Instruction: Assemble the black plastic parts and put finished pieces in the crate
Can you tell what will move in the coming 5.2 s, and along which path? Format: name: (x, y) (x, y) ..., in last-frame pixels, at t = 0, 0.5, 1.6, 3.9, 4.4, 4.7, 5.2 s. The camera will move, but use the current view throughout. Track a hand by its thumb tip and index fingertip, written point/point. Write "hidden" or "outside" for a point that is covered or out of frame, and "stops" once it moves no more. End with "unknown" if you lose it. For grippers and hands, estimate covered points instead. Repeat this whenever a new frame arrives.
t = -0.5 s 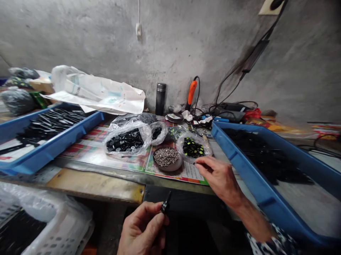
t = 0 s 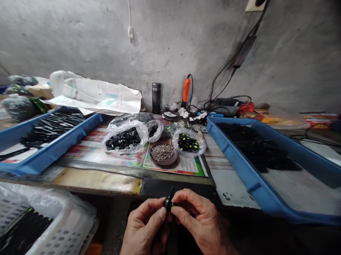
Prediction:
black plastic stick assembly: (168, 203) (170, 208) (172, 213) (164, 205) (162, 206) stops
left hand: (170, 208)/(168, 204) (174, 216)/(171, 211) (175, 223)/(174, 220) (164, 210)/(165, 208) unknown
right hand: (174, 207)/(173, 208) (173, 213)/(174, 215) (171, 207)/(182, 207) (173, 196)/(176, 181) (174, 193)/(173, 179) (166, 200)/(168, 181) (161, 210)/(164, 212)

